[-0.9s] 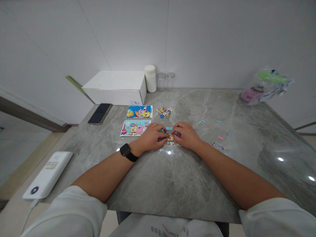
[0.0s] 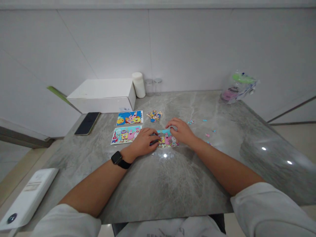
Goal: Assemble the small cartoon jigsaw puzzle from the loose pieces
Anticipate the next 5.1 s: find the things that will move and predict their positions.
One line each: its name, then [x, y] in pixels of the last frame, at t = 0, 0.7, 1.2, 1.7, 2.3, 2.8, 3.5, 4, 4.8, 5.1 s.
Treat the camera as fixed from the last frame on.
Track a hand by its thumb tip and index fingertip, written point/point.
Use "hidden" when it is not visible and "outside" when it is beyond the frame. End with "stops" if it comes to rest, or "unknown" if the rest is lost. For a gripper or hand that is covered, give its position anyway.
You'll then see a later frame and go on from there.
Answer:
teal puzzle piece: [214, 131] [214, 131] [215, 131] [200, 130] [177, 129] [159, 129] [157, 130] [160, 128] [169, 126] [171, 128]
left hand: [158, 143]/[162, 140] [159, 141]/[160, 139] [158, 140]/[160, 139] [154, 133]/[155, 131] [151, 130]/[153, 129] [154, 130]/[152, 134] [154, 131]/[152, 136] [153, 130]/[152, 133] stops
right hand: [172, 128]/[166, 129] [220, 112]/[218, 112] [214, 134]/[216, 131] unknown

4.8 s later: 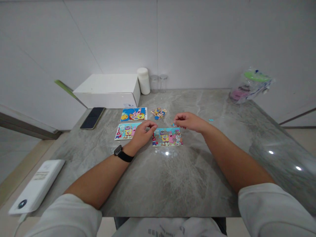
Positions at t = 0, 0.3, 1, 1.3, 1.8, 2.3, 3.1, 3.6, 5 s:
teal puzzle piece: [174, 124] [176, 126] [176, 128] [175, 128] [172, 128] [169, 131] [167, 133] hidden hidden
left hand: [156, 126]/[156, 129] [157, 127]/[156, 130] [158, 128]/[157, 131] [159, 129]/[158, 132] [160, 132]/[160, 132] [162, 139]/[166, 136] [162, 140]/[168, 136] [162, 139]/[168, 135] [164, 142]/[167, 131]
right hand: [173, 125]/[175, 126] [176, 127]/[178, 127] [177, 128]/[178, 129] [176, 129]/[177, 130] [172, 129]/[173, 131] [169, 130]/[168, 132] [170, 131]/[169, 132] [171, 131]/[170, 131] [177, 131]/[175, 126]

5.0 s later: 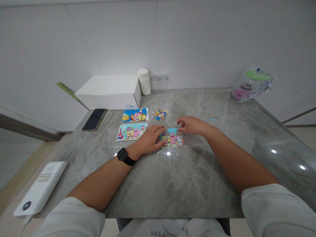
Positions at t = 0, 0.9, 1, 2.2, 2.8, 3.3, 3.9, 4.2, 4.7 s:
purple and white puzzle piece: hidden hidden hidden [212, 141] [203, 133] [161, 125] stops
left hand: [166, 143]/[168, 131] [167, 149]/[169, 133] [167, 148]/[169, 132] [162, 133]/[163, 127] [153, 125]/[154, 118] [159, 128]/[159, 128] stops
right hand: [178, 131]/[177, 126] [182, 143]/[176, 130] [182, 141]/[176, 128] [211, 143]/[208, 139] [203, 134]/[200, 133] [164, 126]/[165, 124] [162, 128]/[163, 125] stops

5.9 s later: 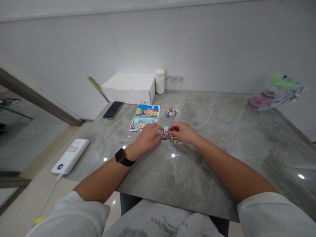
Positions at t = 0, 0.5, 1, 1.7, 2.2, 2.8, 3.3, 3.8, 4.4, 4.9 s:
purple and blue puzzle piece: [225, 149] [225, 149] [225, 149] [225, 149] [225, 149] [225, 149] [225, 149] [225, 148] [202, 131] [174, 119]
left hand: [162, 135]/[164, 131] [163, 140]/[167, 133] [163, 140]/[166, 134] [164, 140]/[165, 137] [164, 140]/[167, 138] [161, 136]/[166, 135] [163, 137]/[168, 136] [161, 134]/[164, 130] [161, 134]/[164, 131] [163, 135]/[164, 133]
right hand: [170, 133]/[168, 133] [170, 135]/[167, 135] [168, 136]/[166, 137] [170, 133]/[168, 134] [177, 126]/[175, 127] [223, 104]/[222, 106] [228, 143]/[228, 144] [227, 150]/[224, 149] [202, 131]/[203, 132] [174, 118]/[175, 119]

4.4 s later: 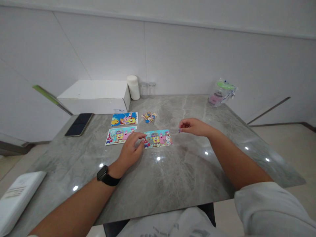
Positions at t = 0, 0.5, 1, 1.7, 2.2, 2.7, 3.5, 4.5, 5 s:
purple and blue puzzle piece: [180, 130] [154, 124] [158, 122] [156, 125] [157, 127] [156, 132] [155, 134] hidden hidden
left hand: [143, 141]/[146, 137] [145, 141]/[146, 140] [156, 125]/[156, 128] [155, 127]/[155, 131] [152, 126]/[152, 131] [156, 139]/[152, 134] [157, 141]/[153, 134] [157, 141]/[156, 135] [155, 137]/[157, 136]
right hand: [180, 131]/[181, 131] [153, 123]/[155, 124] [158, 120]/[159, 121] [155, 125]/[157, 124] [158, 127]/[159, 127] [159, 133]/[158, 134] [157, 133]/[156, 134] [160, 131]/[159, 131] [161, 135]/[159, 133]

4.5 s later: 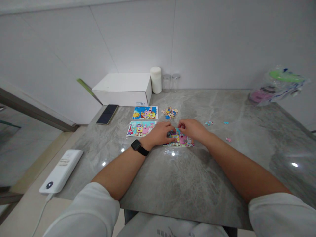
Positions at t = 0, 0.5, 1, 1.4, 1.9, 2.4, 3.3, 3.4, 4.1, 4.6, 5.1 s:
pink puzzle piece: [228, 139] [228, 139] [228, 139] [228, 139] [228, 139] [229, 140] [184, 123] [180, 124] [180, 128] stops
left hand: [177, 140]/[175, 133] [175, 135]/[177, 134] [175, 136]/[177, 135] [176, 130]/[167, 137] [175, 129]/[165, 136] [169, 123]/[162, 133] [173, 125]/[171, 129] [175, 127]/[174, 129] stops
right hand: [181, 129]/[179, 129] [182, 133]/[180, 132] [180, 134]/[178, 132] [186, 126]/[182, 124] [235, 116]/[231, 115] [228, 140]/[229, 140] [184, 123]/[185, 125] [180, 125]/[183, 127] [179, 128]/[182, 130] stops

